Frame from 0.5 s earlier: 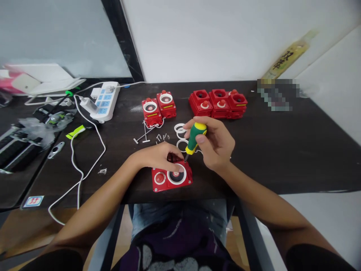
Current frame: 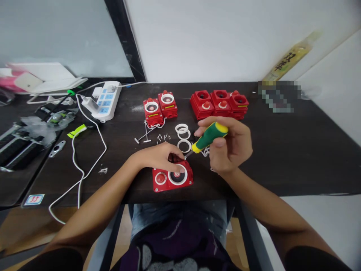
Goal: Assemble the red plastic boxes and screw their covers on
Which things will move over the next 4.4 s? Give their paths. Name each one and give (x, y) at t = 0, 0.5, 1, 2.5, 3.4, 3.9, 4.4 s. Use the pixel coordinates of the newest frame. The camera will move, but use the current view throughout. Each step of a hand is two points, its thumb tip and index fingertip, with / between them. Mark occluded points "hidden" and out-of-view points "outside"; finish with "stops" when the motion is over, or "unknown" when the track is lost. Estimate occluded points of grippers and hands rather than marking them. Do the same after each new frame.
green and yellow screwdriver: (206, 139) (205, 124) (193, 127) (209, 154) (207, 161) (193, 159) (191, 157)
left hand: (185, 172)/(185, 165) (159, 121)/(156, 126) (170, 138)/(171, 137) (188, 166)/(190, 162) (183, 163)/(184, 158) stops
right hand: (216, 140)/(218, 122) (212, 117)/(221, 107) (196, 121)/(207, 117) (215, 134)/(213, 143) (215, 148)/(211, 155) (200, 174)/(193, 147) (201, 154)/(185, 154)

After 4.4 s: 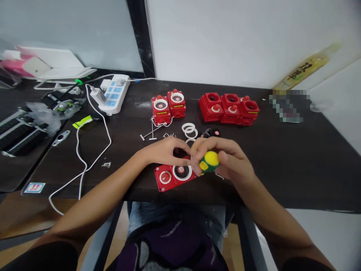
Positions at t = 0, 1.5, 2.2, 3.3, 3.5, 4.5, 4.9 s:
green and yellow screwdriver: (208, 162) (206, 160) (205, 158) (203, 156) (206, 157) (209, 156) (203, 157)
right hand: (221, 160)/(201, 158) (220, 161)/(200, 156) (221, 156)/(198, 148) (219, 144)/(197, 149) (215, 162)/(203, 146) (212, 166)/(201, 142) (208, 167)/(196, 140)

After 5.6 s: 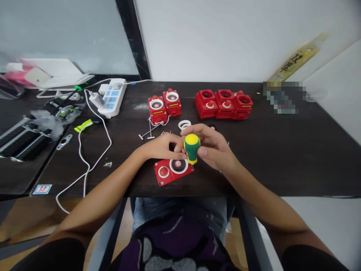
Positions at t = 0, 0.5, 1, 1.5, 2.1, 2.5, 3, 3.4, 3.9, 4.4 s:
green and yellow screwdriver: (191, 148) (194, 147) (211, 123) (199, 118) (200, 120) (201, 120) (209, 121) (212, 120) (222, 117) (215, 139)
red plastic box with white-ringed cover: (174, 169) (174, 169) (174, 168) (174, 168) (174, 168) (174, 168) (173, 172) (173, 176) (171, 160) (177, 160)
left hand: (184, 159)/(178, 155) (185, 159)/(188, 154) (184, 144)/(187, 149) (174, 136)/(175, 132) (168, 135)/(168, 134) (166, 130)/(166, 131) (182, 157)/(187, 151) (183, 174)/(193, 165) (173, 147)/(177, 145) (179, 146)/(181, 144)
right hand: (197, 158)/(184, 134) (198, 154)/(187, 131) (223, 112)/(223, 105) (207, 113)/(216, 108) (206, 112)/(216, 109) (207, 112)/(214, 109) (217, 109)/(219, 104) (222, 108)/(223, 102) (231, 107)/(236, 97) (217, 135)/(224, 118)

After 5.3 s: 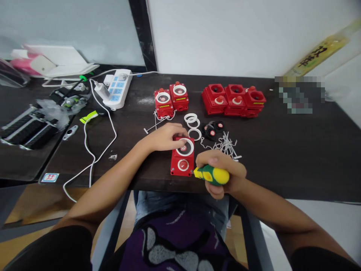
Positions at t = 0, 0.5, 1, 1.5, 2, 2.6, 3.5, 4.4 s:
green and yellow screwdriver: (210, 175) (212, 167) (213, 161) (205, 159) (209, 160) (206, 162) (203, 156) (201, 150)
left hand: (185, 141)/(189, 140) (186, 141)/(189, 139) (186, 141)/(188, 140) (186, 141)/(187, 141) (185, 141)/(187, 141) (184, 141)/(184, 142) stops

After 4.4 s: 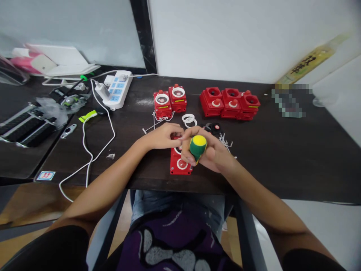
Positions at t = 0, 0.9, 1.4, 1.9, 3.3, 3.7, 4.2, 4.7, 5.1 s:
green and yellow screwdriver: (197, 148) (192, 148) (189, 151) (196, 140) (200, 154) (208, 148) (209, 151) (205, 147) (203, 143)
right hand: (207, 153)/(189, 146) (199, 151)/(183, 146) (191, 157)/(183, 153) (202, 142)/(190, 135) (210, 156)/(193, 154) (232, 146)/(201, 143) (236, 146)/(205, 138) (225, 144)/(201, 134) (220, 128)/(196, 130)

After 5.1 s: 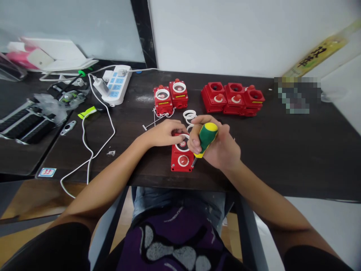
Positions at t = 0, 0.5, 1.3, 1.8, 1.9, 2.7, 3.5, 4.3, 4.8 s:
green and yellow screwdriver: (205, 140) (203, 141) (203, 147) (200, 147) (196, 151) (198, 138) (195, 161) (190, 165) (190, 165)
left hand: (184, 138)/(186, 138) (183, 138)/(184, 138) (184, 138)/(183, 139) (184, 138)/(183, 139) (184, 138)/(185, 139) (184, 138)/(186, 138) (184, 138)/(187, 136) (181, 131)/(179, 133) (179, 134)/(176, 135)
right hand: (224, 124)/(198, 126) (221, 119)/(197, 128) (214, 156)/(199, 136) (205, 164)/(193, 141) (206, 157)/(192, 151) (206, 139)/(186, 126) (195, 167)/(194, 166) (193, 168)/(190, 167) (194, 167)/(193, 167)

